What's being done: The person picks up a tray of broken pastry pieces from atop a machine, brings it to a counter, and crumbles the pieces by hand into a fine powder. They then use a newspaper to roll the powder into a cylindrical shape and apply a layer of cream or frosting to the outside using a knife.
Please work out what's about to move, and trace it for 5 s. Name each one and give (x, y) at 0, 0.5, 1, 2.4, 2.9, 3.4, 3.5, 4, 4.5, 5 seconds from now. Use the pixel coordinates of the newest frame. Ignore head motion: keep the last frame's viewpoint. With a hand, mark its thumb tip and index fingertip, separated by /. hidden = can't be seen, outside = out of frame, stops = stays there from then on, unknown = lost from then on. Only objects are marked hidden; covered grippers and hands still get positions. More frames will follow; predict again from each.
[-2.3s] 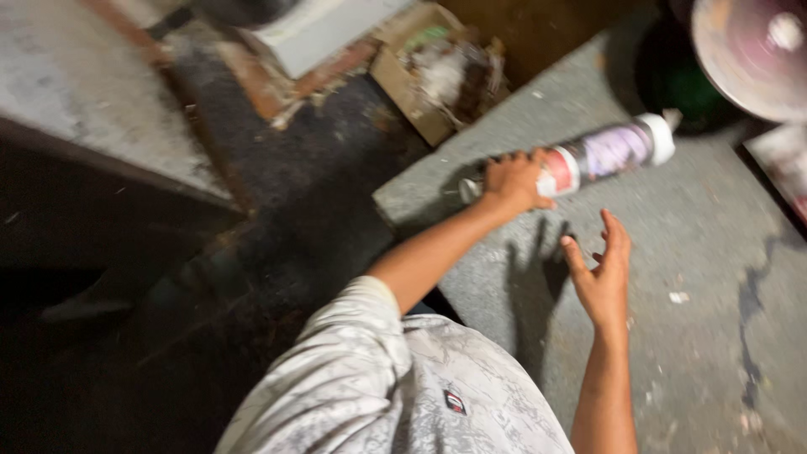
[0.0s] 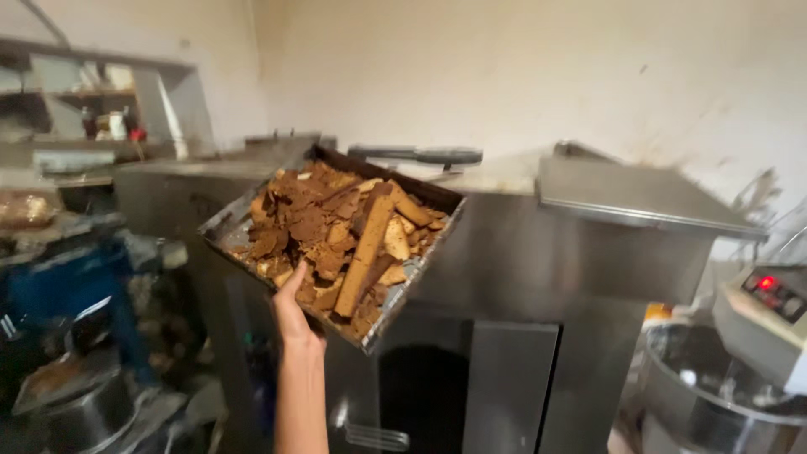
metal baking tray: (334, 246) (554, 448) outside outside outside outside outside outside outside outside
heap of broken pastry pieces: (340, 240) (549, 435) outside outside outside outside outside outside outside outside
left hand: (300, 266)/(308, 260) outside outside outside outside outside outside outside outside outside
right hand: outside/(590, 427) outside outside/(803, 428) outside outside outside outside outside outside outside

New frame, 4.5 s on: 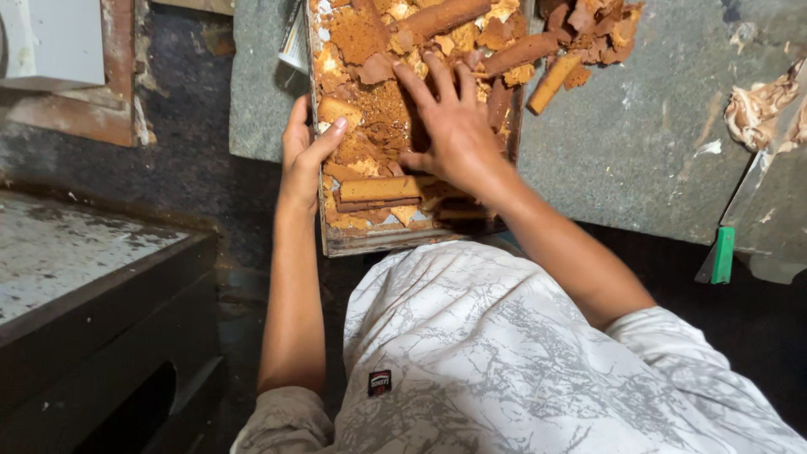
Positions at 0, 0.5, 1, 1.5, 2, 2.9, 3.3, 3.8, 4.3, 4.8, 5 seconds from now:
metal baking tray: (414, 111) (421, 104) (406, 110) (416, 104) (415, 112) (407, 91) (397, 95) (401, 56) (379, 56) (375, 63) (376, 71)
left hand: (342, 123)/(333, 88) (347, 111)/(337, 78) (347, 112)/(337, 80) (346, 110)/(337, 81) (348, 111)/(341, 81) (339, 109)/(331, 80) (344, 125)/(310, 76) (338, 128)/(290, 64) (323, 121)/(278, 66) (326, 137)/(273, 84) (330, 138)/(277, 89)
right hand: (415, 158)/(413, 60) (402, 144)/(392, 94) (544, 3)/(530, 7) (474, 125)/(487, 45) (523, 108)/(495, 108) (475, 213)/(463, 190) (478, 177)/(474, 163) (465, 21)/outside (487, 115)/(485, 69) (489, 80)/(462, 31) (486, 76)/(466, 39)

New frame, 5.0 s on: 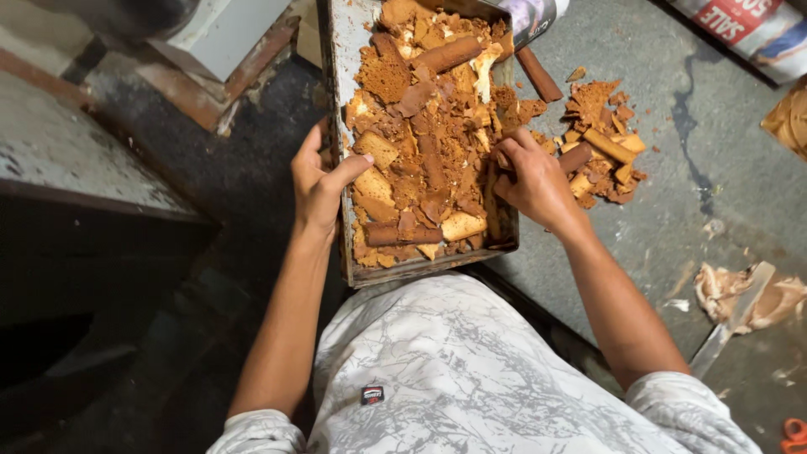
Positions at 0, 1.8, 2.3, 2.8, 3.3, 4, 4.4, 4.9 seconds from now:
heap of broken pastry pieces: (599, 141) (599, 141) (599, 141) (599, 141) (592, 136) (572, 116) (601, 112) (588, 115)

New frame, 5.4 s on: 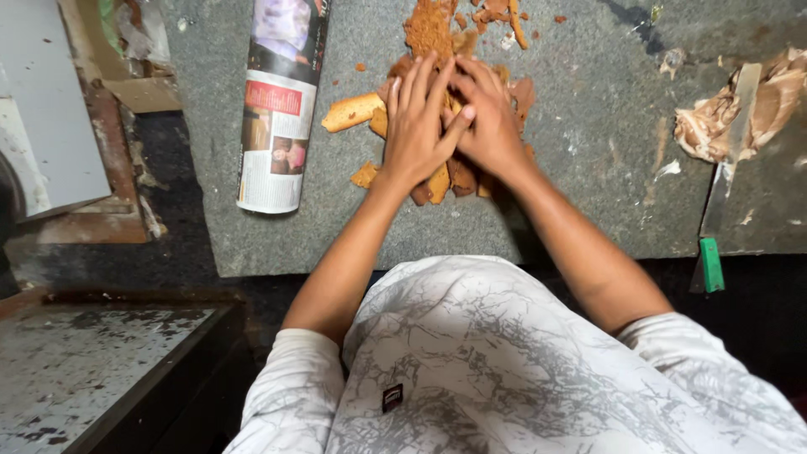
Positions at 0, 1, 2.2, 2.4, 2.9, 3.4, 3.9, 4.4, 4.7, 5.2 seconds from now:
heap of broken pastry pieces: (444, 113) (429, 118) (419, 117) (427, 129) (430, 106) (434, 119) (449, 125) (435, 111) (439, 102) (429, 90)
left hand: (471, 114)/(448, 65) (419, 112)/(409, 79) (393, 83)/(385, 48) (389, 77)/(382, 44) (435, 66)/(425, 47) (431, 46)/(425, 53) (429, 39)/(424, 47) (414, 87)/(406, 49) (399, 73)/(385, 34) (389, 97)/(369, 70)
right hand: (440, 118)/(445, 75) (427, 112)/(436, 99) (438, 53)/(429, 49) (455, 80)/(451, 70) (430, 74)/(436, 56) (443, 60)/(433, 51) (446, 33)/(450, 60) (416, 77)/(424, 64) (432, 27)/(445, 44) (412, 61)/(423, 51)

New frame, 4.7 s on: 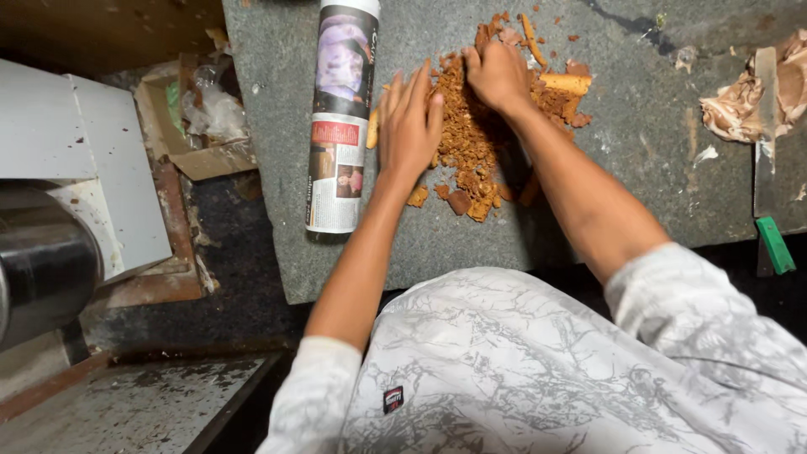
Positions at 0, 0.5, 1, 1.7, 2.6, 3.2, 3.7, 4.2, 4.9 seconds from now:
heap of broken pastry pieces: (479, 124) (476, 115) (486, 118) (481, 133) (469, 131) (465, 138) (466, 120) stops
left hand: (438, 102)/(423, 71) (429, 124)/(410, 102) (447, 154)/(430, 126) (434, 111)/(420, 102) (462, 41)/(452, 51) (460, 94)/(456, 86) (469, 106)/(462, 91) (454, 53)/(443, 60) (483, 73)/(472, 88)
right hand: (464, 61)/(475, 74) (448, 92)/(457, 82) (458, 153)/(459, 126) (486, 75)/(478, 102) (464, 38)/(466, 44) (476, 62)/(472, 71) (465, 91)/(470, 86) (473, 32)/(483, 54) (497, 109)/(495, 91)

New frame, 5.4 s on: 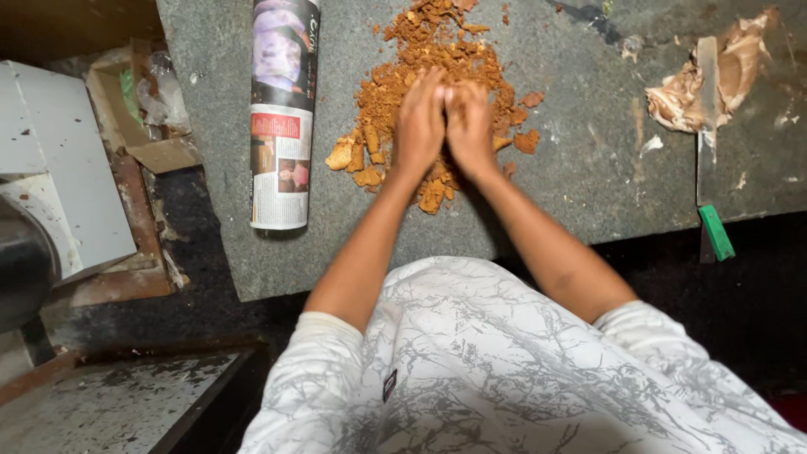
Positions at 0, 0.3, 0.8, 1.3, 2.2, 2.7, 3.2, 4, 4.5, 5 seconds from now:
left hand: (434, 83)/(437, 75) (442, 78)/(435, 86) (414, 53)/(417, 56) (389, 132)/(357, 98) (390, 123)/(355, 96) (388, 121)/(354, 96) stops
right hand: (452, 91)/(451, 102) (449, 97)/(449, 80) (432, 99)/(438, 82) (397, 140)/(415, 83) (412, 49)/(424, 11) (400, 51)/(413, 14) unknown

